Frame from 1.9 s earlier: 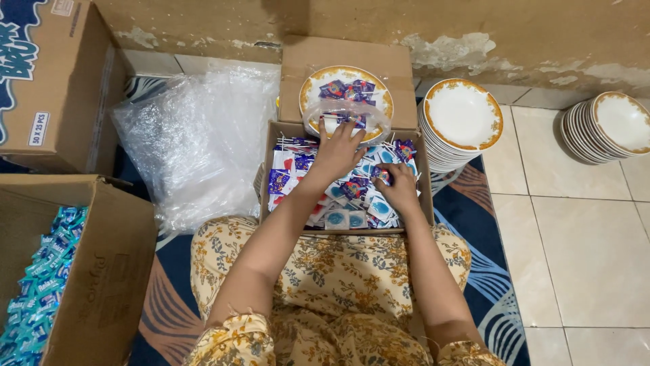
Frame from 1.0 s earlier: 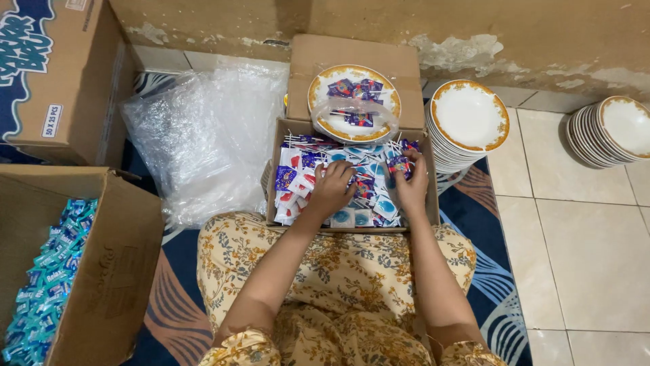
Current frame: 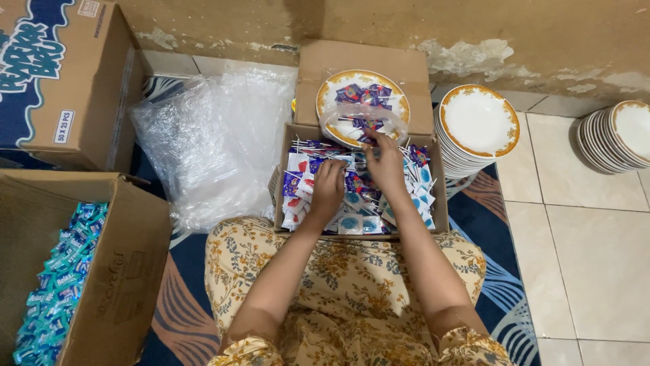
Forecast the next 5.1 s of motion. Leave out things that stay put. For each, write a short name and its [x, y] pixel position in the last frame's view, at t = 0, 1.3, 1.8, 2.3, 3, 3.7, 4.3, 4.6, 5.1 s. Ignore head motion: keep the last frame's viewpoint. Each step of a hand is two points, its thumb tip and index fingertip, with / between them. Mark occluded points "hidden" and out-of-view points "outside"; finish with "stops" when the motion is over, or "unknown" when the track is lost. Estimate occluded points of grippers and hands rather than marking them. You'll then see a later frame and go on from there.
purple wrapped lollipop: hidden hidden [343, 176] [348, 130] [355, 124] [359, 126] [359, 126] [359, 126] hidden
purple wrapped lollipop: hidden hidden hidden hidden hidden hidden [412, 173] [396, 155] [377, 128]
left hand: [342, 173]/[348, 166] [350, 195]/[358, 183] [346, 177]/[348, 171] [347, 141]/[352, 128] [371, 150]/[364, 132] [361, 204]/[363, 190] [333, 182]/[333, 176] [333, 184]/[334, 176] [325, 179]/[324, 166]
right hand: [365, 147]/[365, 131] [367, 153]/[376, 135] [351, 135]/[364, 124] [404, 169]/[402, 166] [398, 184]/[401, 174] [386, 185]/[392, 174] [407, 171]/[409, 172] [401, 164]/[407, 164] [376, 159]/[382, 143]

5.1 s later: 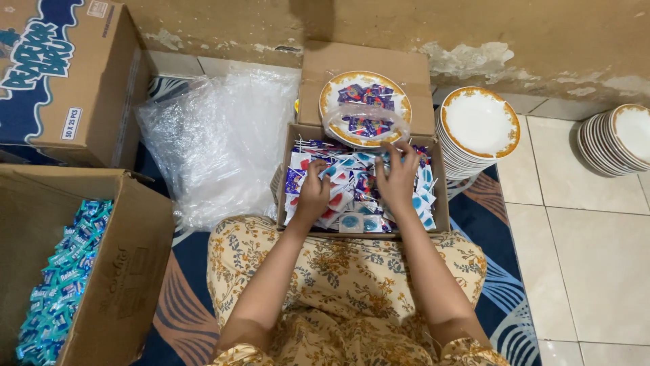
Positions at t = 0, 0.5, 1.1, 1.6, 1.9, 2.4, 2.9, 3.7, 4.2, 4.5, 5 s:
purple wrapped lollipop: [327, 172] [340, 154] [356, 128] [356, 125] [359, 125] hidden hidden hidden hidden hidden hidden
purple wrapped lollipop: hidden hidden hidden hidden hidden [393, 178] [393, 180] [365, 125] [364, 117] hidden hidden
purple wrapped lollipop: hidden hidden hidden hidden hidden hidden hidden hidden hidden [355, 170] [368, 133]
left hand: [327, 177]/[326, 164] [335, 159]/[338, 145] [351, 139]/[356, 134] [359, 148]/[362, 130] [352, 186]/[349, 183] [349, 192]/[354, 181] [348, 179]/[347, 155] [332, 168]/[337, 159] [332, 170]/[331, 153] [334, 170]/[339, 153] [318, 175]/[322, 164]
right hand: [377, 158]/[384, 142] [396, 182]/[397, 177] [394, 186]/[397, 177] [396, 188]/[395, 182] [399, 181]/[399, 181] [412, 175]/[412, 176] [395, 184]/[392, 180] [362, 140]/[354, 137] [351, 139]/[348, 136] [358, 170]/[355, 167] [378, 142]/[378, 132]

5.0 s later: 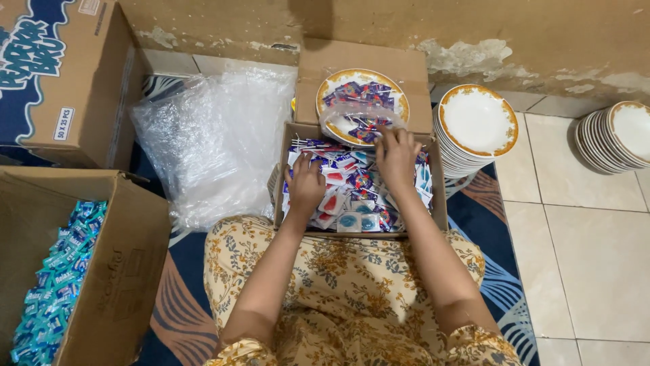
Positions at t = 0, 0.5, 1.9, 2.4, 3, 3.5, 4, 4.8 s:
purple wrapped lollipop: hidden hidden hidden hidden hidden [419, 184] [401, 161] [382, 128]
left hand: [317, 175]/[321, 165] [340, 175]/[346, 163] [383, 154]/[383, 137] [356, 156]/[365, 142] [363, 177]/[372, 166] [358, 182]/[365, 172] [352, 181]/[362, 168] [322, 173]/[329, 165]
right hand: [378, 142]/[377, 132] [365, 146]/[365, 137] [403, 176]/[401, 177] [390, 198]/[399, 182] [392, 202]/[398, 188] [423, 176]/[424, 170] [399, 170]/[406, 158] [365, 142]/[377, 135]

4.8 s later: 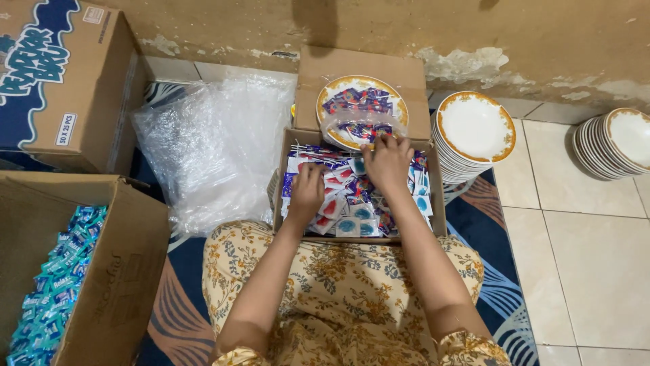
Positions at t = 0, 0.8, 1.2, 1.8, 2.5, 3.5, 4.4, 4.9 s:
purple wrapped lollipop: hidden [347, 145] [347, 131] [356, 129] [357, 130] hidden hidden hidden
purple wrapped lollipop: hidden hidden hidden hidden [388, 188] [379, 137] [382, 132] hidden
purple wrapped lollipop: hidden hidden hidden hidden hidden [325, 168] [347, 142] [360, 130]
left hand: [320, 178]/[327, 171] [334, 153]/[338, 145] [350, 154]/[355, 130] [366, 164]/[363, 136] [353, 188]/[365, 168] [327, 175]/[332, 168] [347, 151]/[347, 139] [369, 156]/[369, 137]
right hand: [363, 148]/[374, 141] [395, 180]/[393, 171] [398, 182]/[397, 177] [388, 186]/[388, 181] [390, 194]/[385, 177] [371, 153]/[378, 143] [412, 166]/[411, 162] [400, 183]/[402, 173]

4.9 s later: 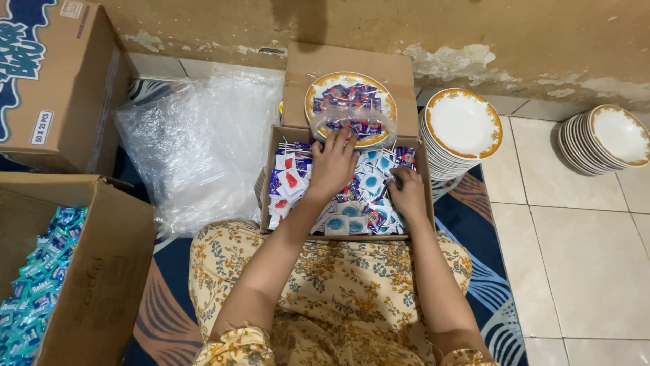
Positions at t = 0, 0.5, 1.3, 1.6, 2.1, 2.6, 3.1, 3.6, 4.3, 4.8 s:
purple wrapped lollipop: [397, 180] [401, 159] [388, 167] [360, 138] [352, 130] [347, 130] hidden hidden hidden hidden
purple wrapped lollipop: hidden hidden hidden hidden hidden [355, 181] [367, 133] [366, 131] hidden hidden
purple wrapped lollipop: hidden hidden hidden hidden hidden hidden hidden hidden [388, 168] [364, 138]
left hand: [356, 155]/[356, 136] [350, 155]/[354, 135] [331, 189]/[340, 174] [334, 189]/[336, 177] [327, 180]/[329, 175] [333, 180]/[337, 170] [311, 177]/[315, 174] [345, 183]/[356, 166] [321, 168]/[326, 153] [300, 176]/[299, 161]
right hand: [388, 181]/[390, 172] [395, 180]/[396, 167] [386, 173]/[380, 165] [371, 147]/[364, 145] [336, 141]/[337, 134] [355, 185]/[362, 169] [364, 152]/[366, 134] [377, 198]/[365, 179] [391, 179]/[405, 165] [360, 144]/[366, 143]

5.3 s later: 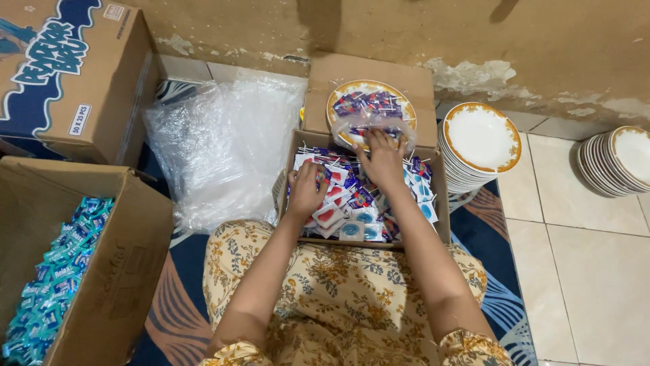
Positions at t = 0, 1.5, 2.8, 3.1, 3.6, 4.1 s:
purple wrapped lollipop: [321, 175] [367, 134] hidden hidden hidden hidden
purple wrapped lollipop: hidden [420, 169] [388, 140] [388, 135] stops
left hand: [324, 181]/[323, 172] [375, 158]/[373, 140] [332, 181]/[329, 169] [334, 180]/[336, 170] [343, 186]/[344, 183] [369, 220]/[361, 199]
right hand: [354, 146]/[364, 134] [412, 192]/[424, 171] [374, 152]/[377, 143] [379, 150]/[384, 136] [379, 158]/[377, 140] [387, 209]/[386, 191]

